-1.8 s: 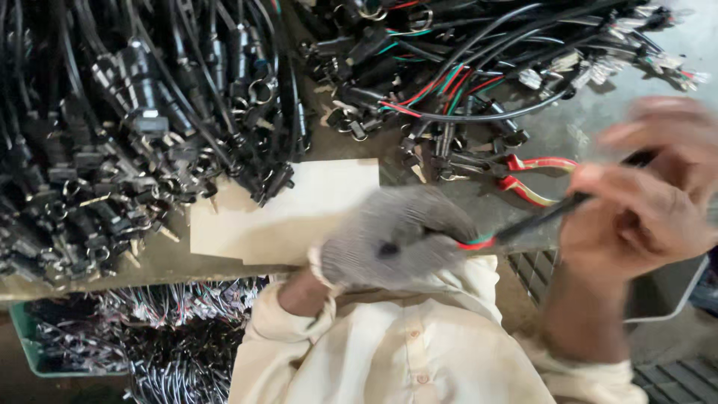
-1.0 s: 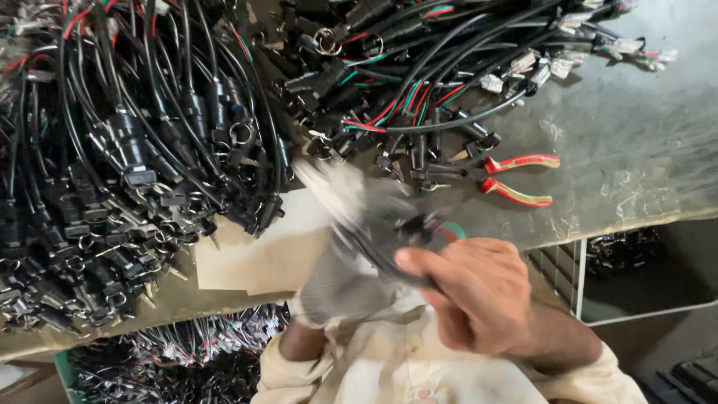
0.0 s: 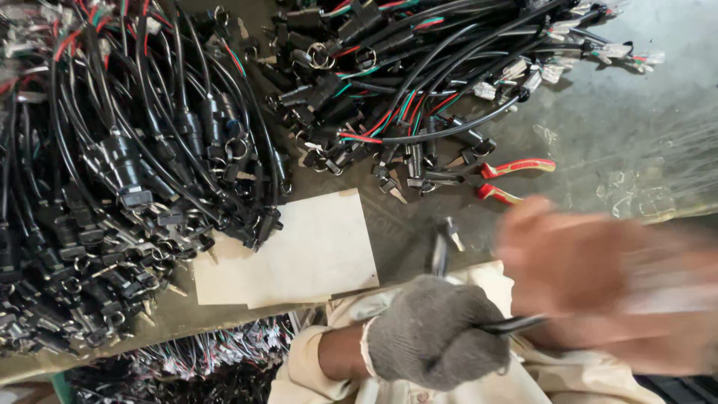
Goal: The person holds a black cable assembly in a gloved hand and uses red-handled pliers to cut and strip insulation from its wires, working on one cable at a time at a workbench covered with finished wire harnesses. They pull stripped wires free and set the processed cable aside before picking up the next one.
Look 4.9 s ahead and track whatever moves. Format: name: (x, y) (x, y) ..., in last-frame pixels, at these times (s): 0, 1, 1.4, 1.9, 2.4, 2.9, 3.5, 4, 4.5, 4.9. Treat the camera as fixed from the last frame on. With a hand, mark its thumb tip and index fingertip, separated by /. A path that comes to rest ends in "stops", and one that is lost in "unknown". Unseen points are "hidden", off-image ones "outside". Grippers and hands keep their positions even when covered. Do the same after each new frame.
red-handled pliers: (494, 181) (494, 181) (494, 181) (494, 181) (494, 181) (494, 181) (555, 189) (448, 213) (439, 220) (447, 226)
black key-switch cable assembly: (488, 328) (357, 223) (332, 216) (345, 166) (342, 241) (373, 135) (455, 126) (471, 172) (431, 132) (471, 127)
left hand: (485, 345)/(485, 336) (402, 222)/(382, 192) (411, 237)/(377, 175) (420, 226)/(402, 194) (416, 282)/(426, 252) (424, 236)/(417, 190) (409, 237)/(428, 211) (398, 245)/(399, 181) (422, 252)/(386, 191) (412, 235)/(386, 193)
right hand: (574, 323)/(554, 328) (420, 216)/(419, 187) (432, 227)/(416, 197) (430, 218)/(412, 217) (420, 264)/(406, 252) (436, 222)/(441, 192) (526, 214)/(519, 182) (412, 210)/(448, 195) (429, 232)/(435, 202) (434, 231)/(446, 211)

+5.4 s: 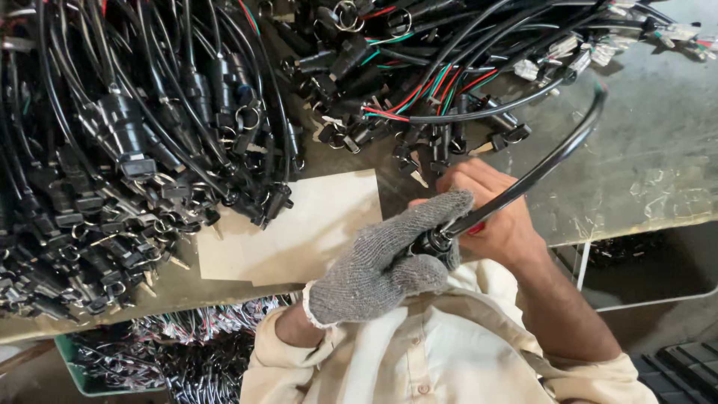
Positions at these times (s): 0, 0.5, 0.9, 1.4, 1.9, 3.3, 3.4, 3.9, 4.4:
red-handled pliers: (473, 222) (528, 155) (545, 153) stops
black key-switch cable assembly: (522, 185) (101, 102) (18, 61) stops
black key-switch cable assembly: (451, 118) (451, 118) (460, 148) (502, 192) (400, 284) (335, 192) (350, 224) (340, 221) (344, 207)
left hand: (445, 268)/(458, 201) (189, 195)/(100, 153) (390, 173)/(359, 107) (424, 231)/(433, 209) (379, 220)/(391, 202) (437, 222)/(425, 199) (439, 221)/(427, 199) (447, 231)/(435, 207) (435, 213)/(422, 192)
right hand: (424, 209)/(452, 195) (467, 164)/(516, 112) (438, 170)/(418, 147) (504, 204)/(462, 216) (417, 298)/(420, 277) (460, 208)/(439, 197) (477, 208)/(451, 186) (458, 225)/(449, 188) (437, 213)/(443, 179)

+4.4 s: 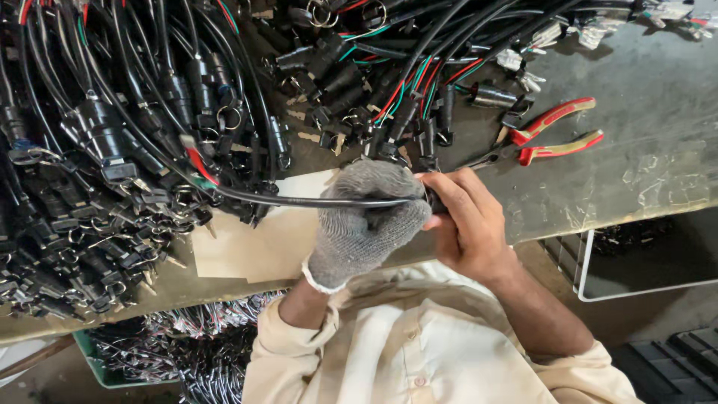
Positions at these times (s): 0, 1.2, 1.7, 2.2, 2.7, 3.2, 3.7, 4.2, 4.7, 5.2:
red-handled pliers: (530, 145) (530, 145) (530, 159) (466, 196) (466, 199) (465, 194) (457, 204) (457, 214) (464, 218) (504, 153)
black key-switch cable assembly: (331, 203) (345, 121) (426, 84) (512, 129) (503, 140) (489, 131) (472, 109) (492, 111) (516, 169) (113, 86)
left hand: (420, 207)/(405, 187) (434, 219)/(435, 204) (407, 202)/(411, 174) (453, 256)/(431, 173) (446, 261)/(431, 171) (435, 242)/(428, 168) (433, 229)/(405, 170) (412, 215)/(416, 175) (427, 268)/(441, 197) (144, 182)/(85, 128)
right hand: (423, 207)/(427, 172) (443, 225)/(424, 196) (504, 177)/(545, 136) (463, 206)/(461, 174) (446, 206)/(451, 165) (437, 194)/(458, 173) (446, 211)/(455, 180) (438, 220)/(455, 197) (433, 218)/(444, 194) (453, 149)/(497, 97)

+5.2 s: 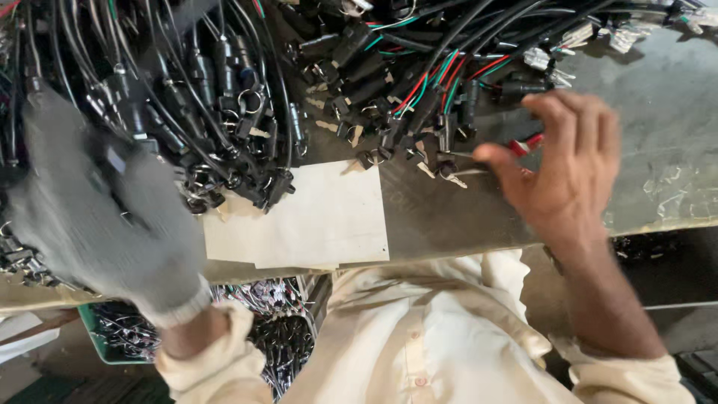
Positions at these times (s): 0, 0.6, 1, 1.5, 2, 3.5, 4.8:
black key-switch cable assembly: (140, 62) (53, 33) hidden hidden hidden hidden hidden
black key-switch cable assembly: hidden hidden hidden hidden hidden (492, 75) (497, 177)
large pile of black cable assemblies: (129, 137) (129, 137) (115, 149) (96, 144) (103, 121) (95, 136) (95, 136)
small pile of black cables with red and green wires: (466, 47) (466, 47) (466, 47) (466, 47) (466, 47) (483, 18) (489, 19)
left hand: (166, 159)/(111, 101) (297, 60)/outside (201, 39)/outside (290, 98)/(269, 50) (271, 106)/(252, 91) (425, 118)/(418, 31) (470, 235)/(463, 195)
right hand: (472, 147)/(522, 97) (471, 73)/(475, 26) (468, 74)/(478, 25) (471, 77)/(474, 27) (470, 77)/(482, 24) (518, 91)/(524, 50) (515, 167)/(508, 140)

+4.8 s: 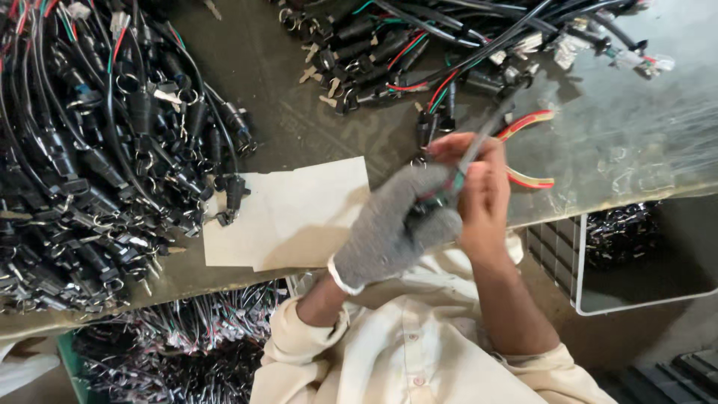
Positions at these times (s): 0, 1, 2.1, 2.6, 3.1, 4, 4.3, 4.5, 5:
black key-switch cable assembly: (466, 163) (389, 218) (340, 133) (338, 179) (329, 171) (345, 155) (350, 147) (337, 177) (318, 229)
left hand: (449, 219)/(439, 183) (408, 244)/(410, 236) (416, 178)/(414, 164) (428, 202)/(406, 169) (434, 198)/(423, 173) (428, 204)/(407, 168) (429, 201)/(413, 172) (437, 220)/(435, 185) (433, 253)/(442, 227)
right hand: (478, 150)/(470, 129) (432, 238)/(430, 209) (414, 204)/(441, 156) (444, 200)/(443, 170) (445, 202)/(444, 166) (442, 204)/(436, 170) (436, 200)/(427, 191) (437, 212)/(420, 205) (432, 254)/(405, 241)

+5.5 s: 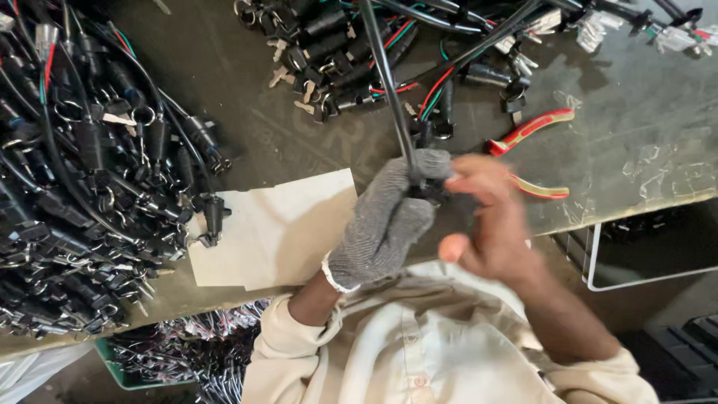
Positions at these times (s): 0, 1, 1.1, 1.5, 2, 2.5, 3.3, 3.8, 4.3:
red-handled pliers: (507, 157) (464, 195) (460, 198) (452, 204) (456, 213) (455, 217) (475, 187) stops
black key-switch cable assembly: (387, 84) (515, 146) (508, 156) (482, 115) (513, 121) (543, 208) (77, 74) hidden hidden
black key-switch cable assembly: (457, 62) (457, 62) (457, 62) (457, 62) (457, 62) (457, 62) (457, 62) (489, 139) (438, 258)
left hand: (430, 207)/(438, 175) (415, 227)/(416, 161) (415, 237)/(415, 162) (431, 237)/(410, 176) (413, 215)/(410, 172) (437, 278)/(450, 204) (219, 170)/(104, 140) (433, 234)/(432, 200) (423, 196)/(425, 158)
right hand: (442, 234)/(472, 164) (424, 197)/(465, 181) (421, 197)/(460, 182) (430, 204)/(444, 184) (440, 211)/(453, 190) (404, 211)/(438, 197) (475, 130)/(484, 81) (513, 119)/(532, 108) (448, 308)/(416, 294)

